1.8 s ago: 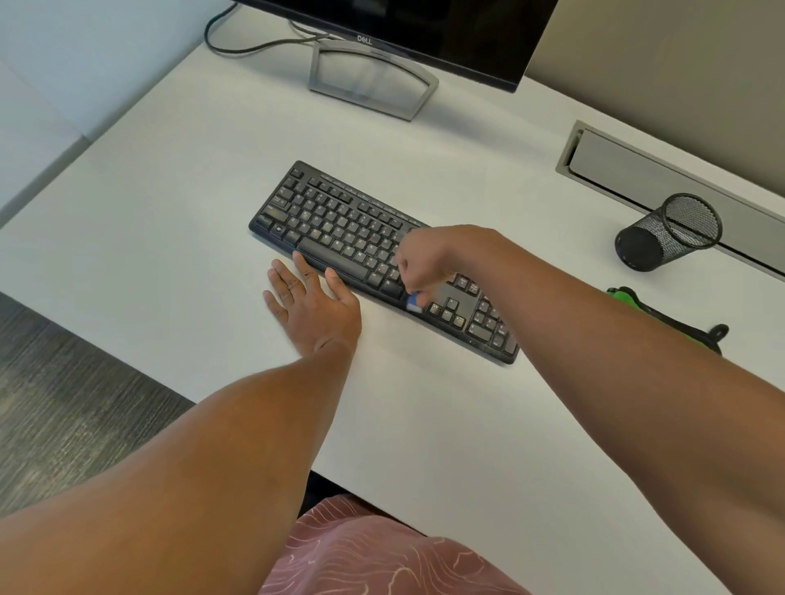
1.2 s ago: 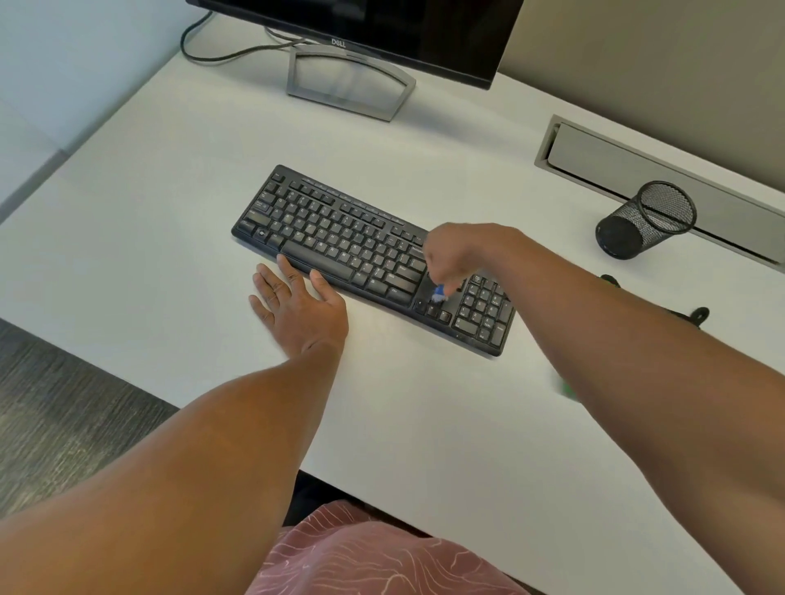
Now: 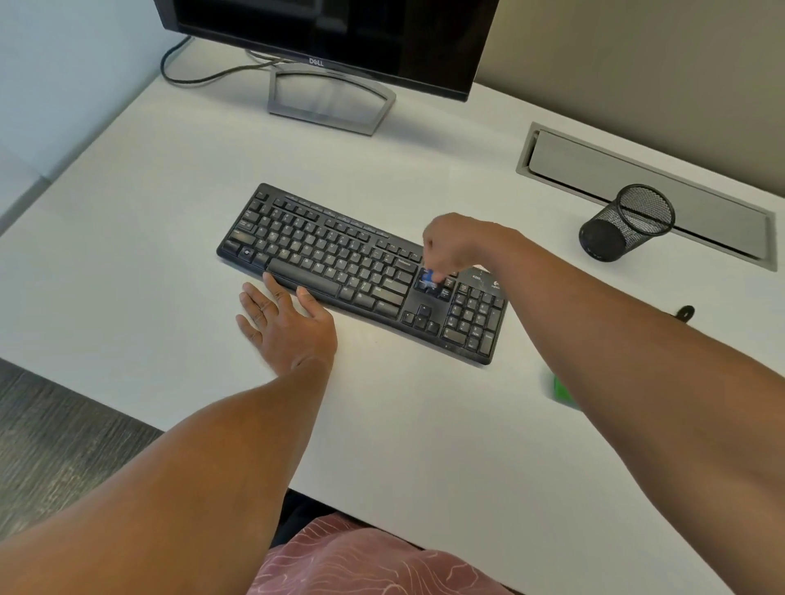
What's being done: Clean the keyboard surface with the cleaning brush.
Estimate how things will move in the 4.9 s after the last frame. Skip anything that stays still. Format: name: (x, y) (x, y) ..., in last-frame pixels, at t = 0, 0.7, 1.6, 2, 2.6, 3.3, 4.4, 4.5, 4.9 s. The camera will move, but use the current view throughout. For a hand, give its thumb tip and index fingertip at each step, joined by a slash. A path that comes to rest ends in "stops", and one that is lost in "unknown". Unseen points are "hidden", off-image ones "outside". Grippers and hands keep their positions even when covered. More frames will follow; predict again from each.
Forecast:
small blue cleaning brush: (427, 275) (450, 285) (435, 263) (454, 263) (446, 276) (449, 288) (455, 272) (433, 261) (419, 249)
right hand: (436, 267)/(444, 270) (447, 272)/(457, 271) (434, 240)/(441, 240) (447, 238)/(456, 238) (441, 261)/(444, 256) (448, 270)/(450, 276) (445, 253)/(453, 266) (428, 248)/(439, 261) (433, 245)/(437, 250)

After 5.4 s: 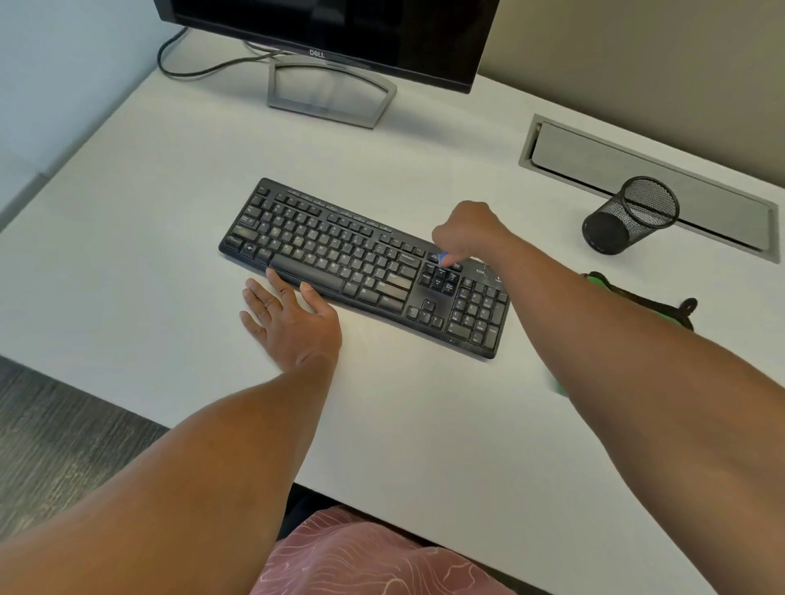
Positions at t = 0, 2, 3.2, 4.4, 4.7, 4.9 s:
small blue cleaning brush: (440, 256) hidden (409, 238) (402, 233) (392, 238) (393, 235)

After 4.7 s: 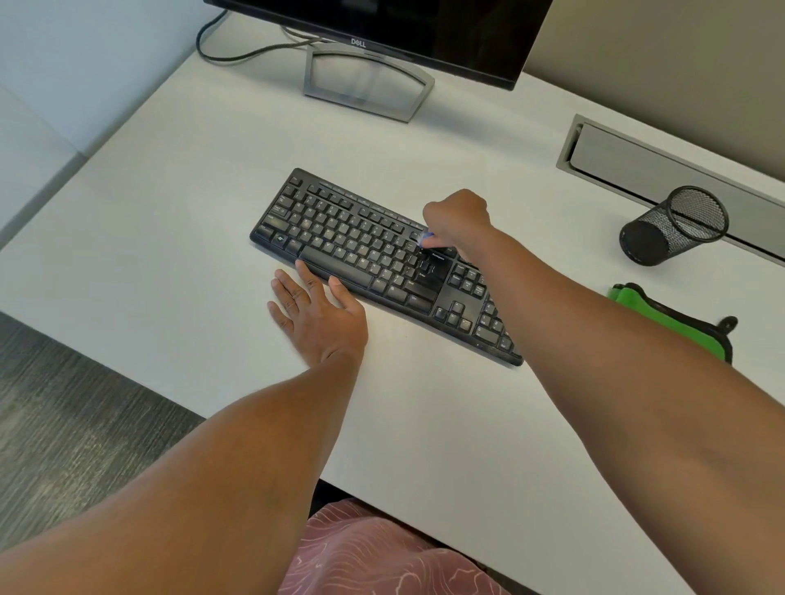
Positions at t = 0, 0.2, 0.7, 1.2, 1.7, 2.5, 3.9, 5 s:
small blue cleaning brush: (426, 237) (427, 234) (428, 247) (442, 261) (506, 289) (540, 304) (558, 297) (517, 287)
right hand: (433, 219)/(437, 217) (436, 219)/(442, 221) (440, 237)/(444, 244) (442, 251)/(447, 258) (503, 272)/(511, 282) (539, 281)/(545, 293) (551, 271)/(556, 275) (516, 273)/(537, 284)

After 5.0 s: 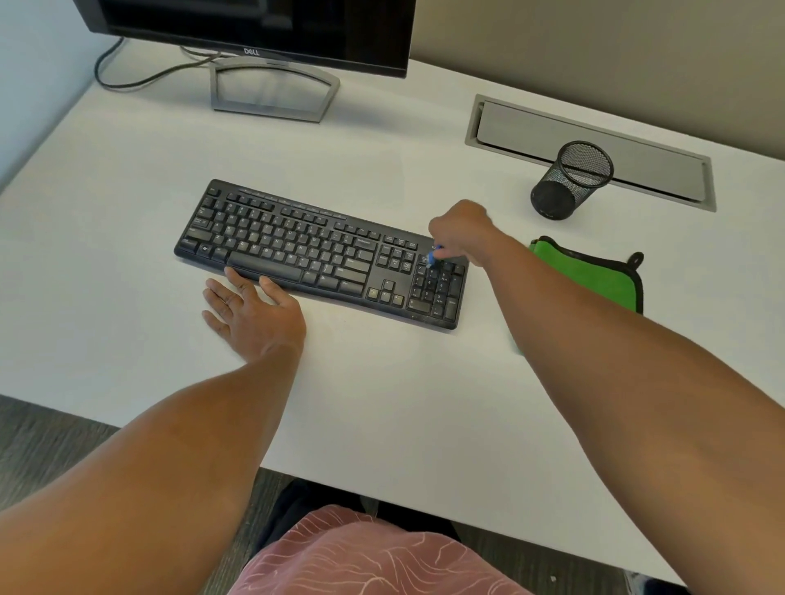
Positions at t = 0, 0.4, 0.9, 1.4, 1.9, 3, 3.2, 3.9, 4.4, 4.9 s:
small blue cleaning brush: (433, 254) (427, 267) (427, 288) (425, 280) (444, 259) (449, 310) (452, 272) (450, 305) (448, 306) (451, 251)
right hand: (431, 241)/(448, 247) (421, 259)/(427, 270) (429, 265)/(429, 274) (425, 253)/(429, 265) (439, 258)/(445, 268) (453, 289)/(449, 299) (455, 253)/(455, 253) (450, 302)/(453, 292) (456, 309)/(454, 293) (461, 250)/(463, 244)

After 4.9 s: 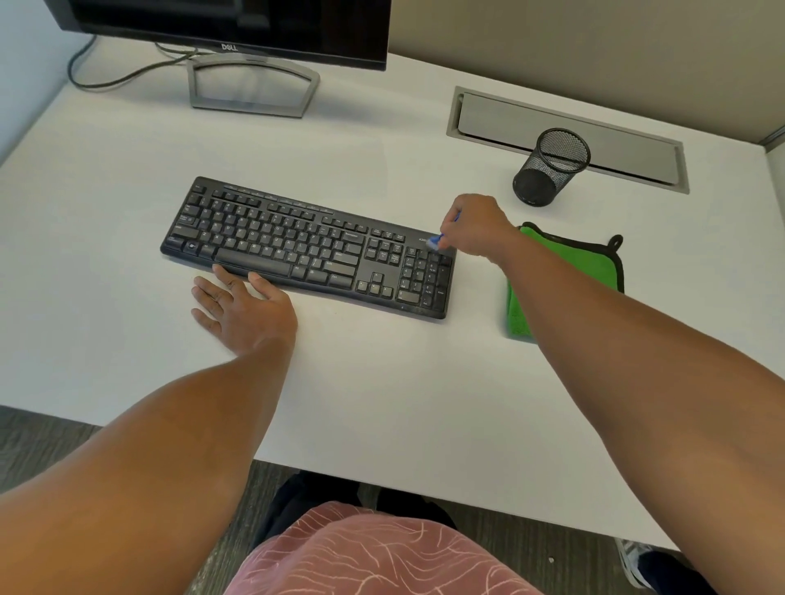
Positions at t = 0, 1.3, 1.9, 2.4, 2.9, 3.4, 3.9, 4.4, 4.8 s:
small blue cleaning brush: (437, 239) (403, 296) (442, 308) (423, 284) (439, 262) (448, 286) (446, 304) (447, 315) (442, 320)
right hand: (446, 237)/(448, 232) (416, 285)/(416, 292) (441, 300)/(445, 299) (433, 282)/(431, 277) (454, 255)/(455, 264) (459, 274)/(456, 281) (449, 284)/(448, 291) (445, 295)/(449, 299) (442, 297)/(445, 306)

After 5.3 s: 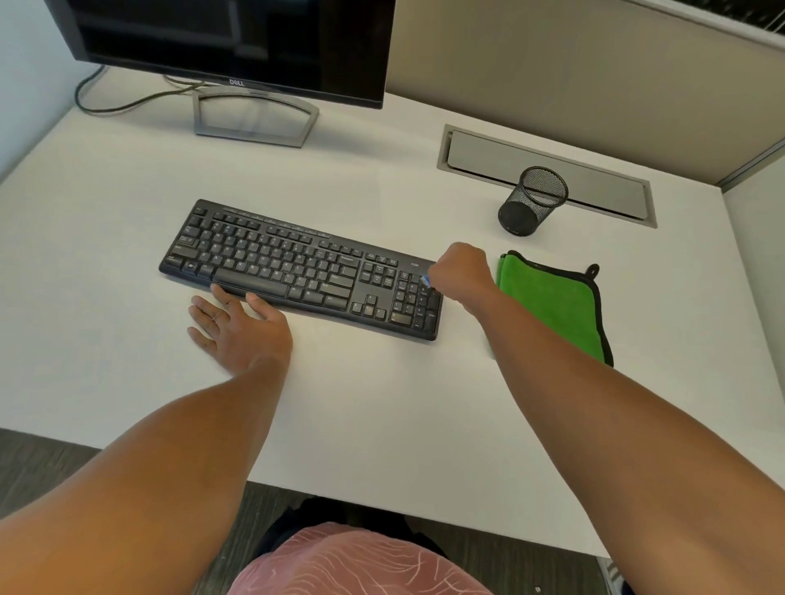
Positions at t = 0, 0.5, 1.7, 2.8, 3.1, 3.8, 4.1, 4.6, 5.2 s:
small blue cleaning brush: (427, 278) (429, 302) (420, 281) (416, 318) (411, 303) (406, 270) (401, 291) (402, 267) (375, 308)
right hand: (441, 279)/(444, 276) (416, 293)/(440, 293) (432, 284)/(435, 286) (403, 304)/(419, 308) (416, 297)/(420, 296) (416, 273)/(417, 274) (408, 296)/(408, 284) (418, 264)/(418, 275) (384, 292)/(384, 303)

